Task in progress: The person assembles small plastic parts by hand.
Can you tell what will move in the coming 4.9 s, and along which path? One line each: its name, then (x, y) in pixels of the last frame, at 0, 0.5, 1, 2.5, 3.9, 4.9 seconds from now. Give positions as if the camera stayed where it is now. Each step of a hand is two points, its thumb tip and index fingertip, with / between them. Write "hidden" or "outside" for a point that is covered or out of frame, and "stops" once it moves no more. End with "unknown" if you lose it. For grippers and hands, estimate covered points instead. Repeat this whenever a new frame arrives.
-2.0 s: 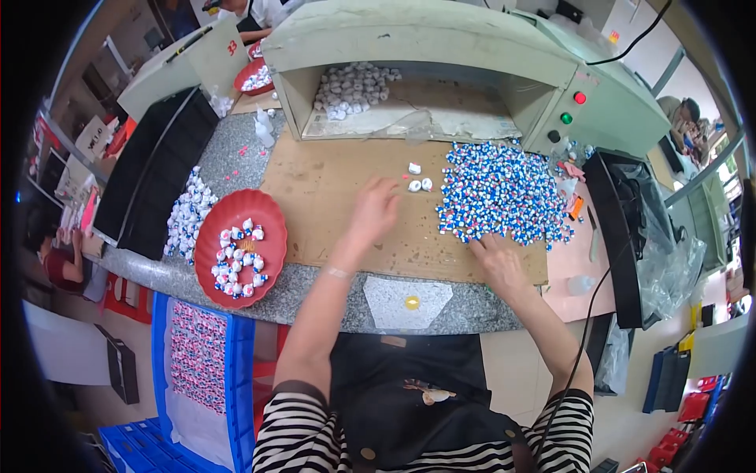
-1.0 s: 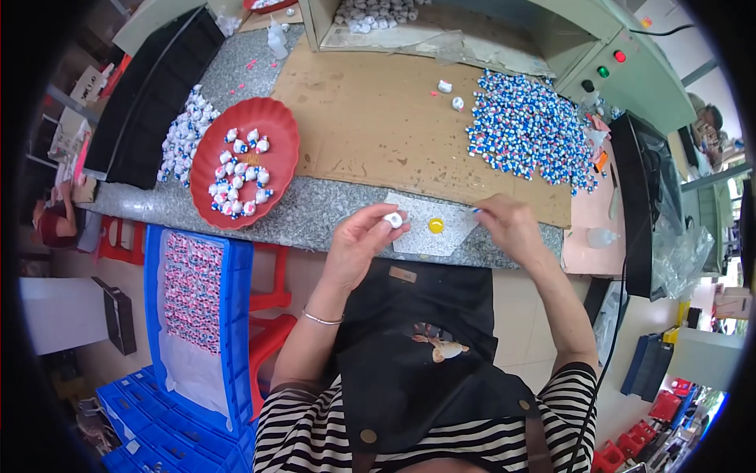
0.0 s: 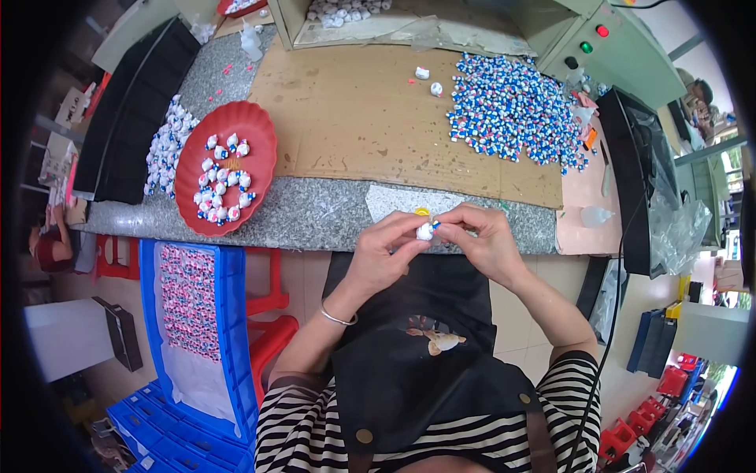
white plastic toy head: (425, 232) (341, 189) hidden hidden hidden hidden
white plastic toy head: (436, 89) (436, 89) (436, 89) (375, 219) hidden hidden
white plastic toy head: (422, 73) (422, 73) (422, 73) (422, 73) (422, 73) (372, 213)
small blue toy body: (436, 225) (351, 191) hidden hidden hidden hidden
small blue toy body: hidden hidden hidden (476, 162) (479, 168) (459, 202)
left hand: (421, 243)/(425, 220) (337, 202)/(342, 188) (416, 100)/(417, 89) (381, 233)/(379, 209) (245, 158)/(240, 134) (371, 224)/(369, 203)
right hand: (439, 232)/(434, 223) (456, 202)/(453, 191) (505, 170)/(502, 162) (439, 224)/(431, 216) (484, 173)/(483, 164) (464, 208)/(461, 199)

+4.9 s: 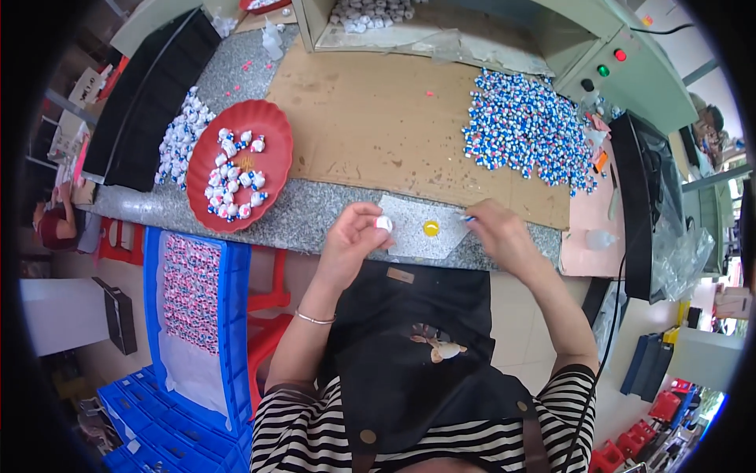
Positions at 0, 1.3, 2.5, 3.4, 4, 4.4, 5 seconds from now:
white plastic toy head: (384, 223) (431, 249) hidden hidden hidden hidden hidden
small blue toy body: (469, 219) (439, 248) hidden hidden hidden hidden hidden
white plastic toy head: hidden hidden hidden hidden (414, 151) (414, 151) (469, 170)
left hand: (382, 234)/(381, 213) (424, 247)/(440, 240) (365, 66)/(357, 55) (376, 43)/(381, 49) (372, 94)/(367, 81) (443, 175)/(445, 161) (470, 180)/(476, 169)
right hand: (474, 225)/(472, 215) (442, 254)/(441, 248) (426, 53)/(427, 45) (389, 49)/(387, 55) (468, 151)/(463, 141) (476, 168)/(471, 162) (495, 195)/(496, 192)

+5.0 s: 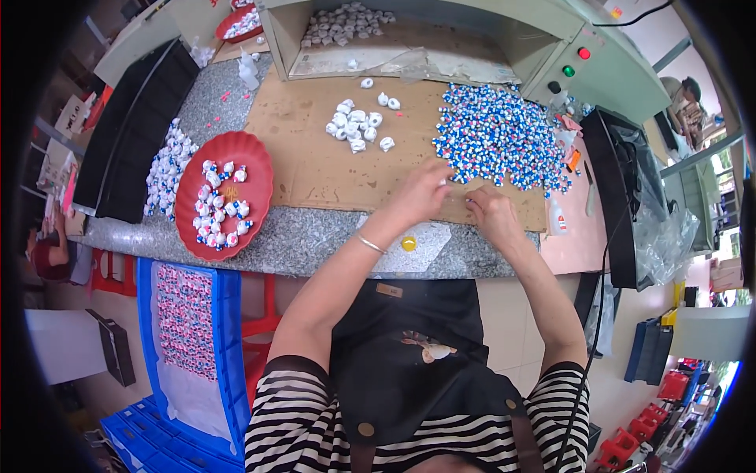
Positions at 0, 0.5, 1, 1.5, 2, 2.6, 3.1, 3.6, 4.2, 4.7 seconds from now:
white plastic toy head: (443, 182) (353, 249) (374, 246) (396, 246) (403, 253) (406, 249) (401, 232) (402, 232) (402, 222) (346, 220)
small blue toy body: hidden (415, 246) (412, 236) (410, 242) (413, 252) hidden hidden hidden hidden (434, 230)
left hand: (445, 192)/(449, 180) (354, 259)/(356, 233) (375, 262)/(377, 238) (398, 256)/(397, 233) (403, 262)/(412, 244) (407, 261)/(413, 239) (394, 243)/(402, 220) (397, 239)/(406, 217) (397, 232)/(405, 213) (349, 232)/(349, 203)
right hand: (470, 204)/(471, 201) (425, 251)/(419, 244) (423, 248)/(416, 241) (418, 246)/(414, 241) (416, 257)/(416, 249) (418, 252)/(425, 252) (407, 234)/(413, 236) (409, 228)/(413, 234) (408, 218)/(413, 224) (436, 236)/(436, 231)

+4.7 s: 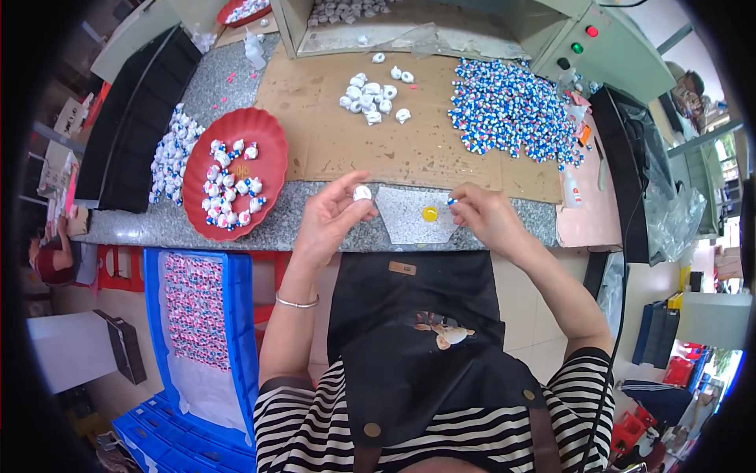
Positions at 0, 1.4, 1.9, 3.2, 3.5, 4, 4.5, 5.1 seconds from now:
white plastic toy head: (361, 194) (399, 216) (422, 226) hidden hidden hidden hidden hidden
small blue toy body: (451, 201) (432, 206) (431, 224) hidden hidden hidden hidden hidden
white plastic toy head: (403, 115) (403, 115) (403, 115) (403, 115) (396, 138) (384, 182) (389, 198) (394, 211)
small blue toy body: hidden hidden hidden hidden hidden (471, 145) (466, 176) (432, 209)
left hand: (367, 204)/(366, 175) (403, 228)/(400, 206) (420, 229)/(434, 218) (380, 133)/(378, 124) (400, 124)/(401, 116) (390, 193)/(390, 174) (395, 213)/(393, 189) (400, 227)/(396, 203)
right hand: (454, 207)/(454, 202) (440, 214)/(438, 205) (437, 230)/(435, 219) (481, 165)/(478, 148) (479, 158)/(472, 147) (482, 164)/(472, 153) (471, 182)/(468, 175) (440, 213)/(436, 205)

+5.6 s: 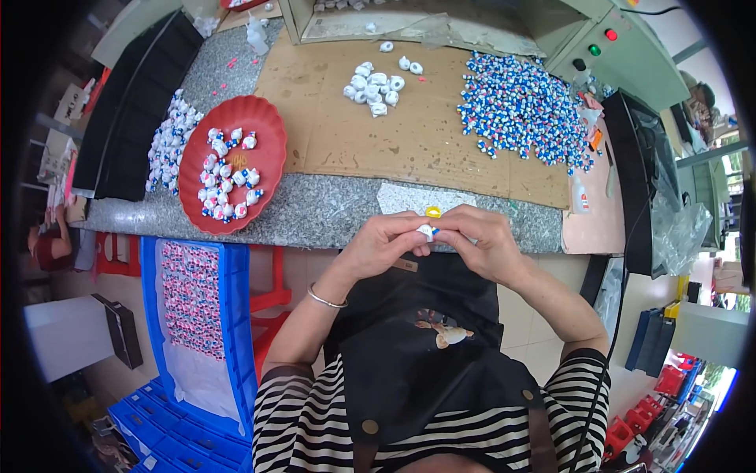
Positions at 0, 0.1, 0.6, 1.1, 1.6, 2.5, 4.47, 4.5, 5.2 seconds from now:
white plastic toy head: (425, 233) (424, 233) (203, 124) hidden hidden hidden hidden hidden hidden
white plastic toy head: hidden hidden hidden hidden (390, 129) (400, 219) hidden hidden hidden
small blue toy body: hidden hidden hidden hidden (484, 183) (436, 212) hidden hidden hidden
white plastic toy head: hidden hidden hidden hidden hidden hidden (370, 180) (371, 189) (410, 220)
left hand: (423, 235)/(439, 224) (421, 234)/(437, 226) (205, 125)/(201, 116) (369, 121)/(362, 113) (400, 134)/(391, 129) (403, 232)/(399, 210) (371, 186)/(373, 165) (371, 200)/(373, 177) (412, 231)/(409, 210)
right hand: (441, 235)/(436, 225) (438, 236)/(431, 227) (495, 179)/(493, 166) (478, 154)/(477, 149) (487, 188)/(484, 179) (445, 219)/(440, 210) (464, 211)/(462, 202) (453, 222)/(449, 215) (445, 221)/(442, 208)

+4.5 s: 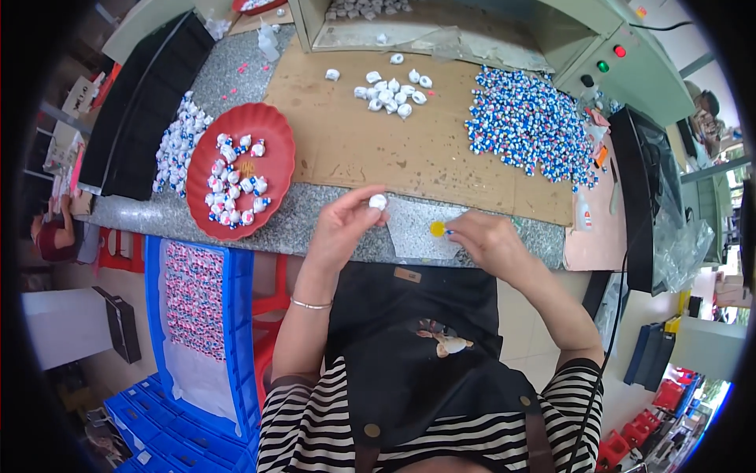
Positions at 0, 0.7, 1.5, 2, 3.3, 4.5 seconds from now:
white plastic toy head: (378, 202) (415, 234) (274, 141) hidden hidden hidden
small blue toy body: (449, 233) (445, 228) (285, 134) hidden hidden hidden
white plastic toy head: hidden hidden hidden hidden (381, 233) (431, 250)
small blue toy body: hidden hidden hidden hidden (452, 232) (441, 249)
left hand: (378, 213)/(381, 191) (417, 245)/(415, 225) (277, 146)/(278, 131) (327, 113)/(323, 105) (378, 240)/(383, 218) (428, 253)/(443, 243)
right hand: (457, 238)/(454, 230) (449, 237)/(447, 224) (473, 180)/(470, 171) (484, 168)/(481, 157) (460, 234)/(457, 226) (446, 253)/(442, 246)

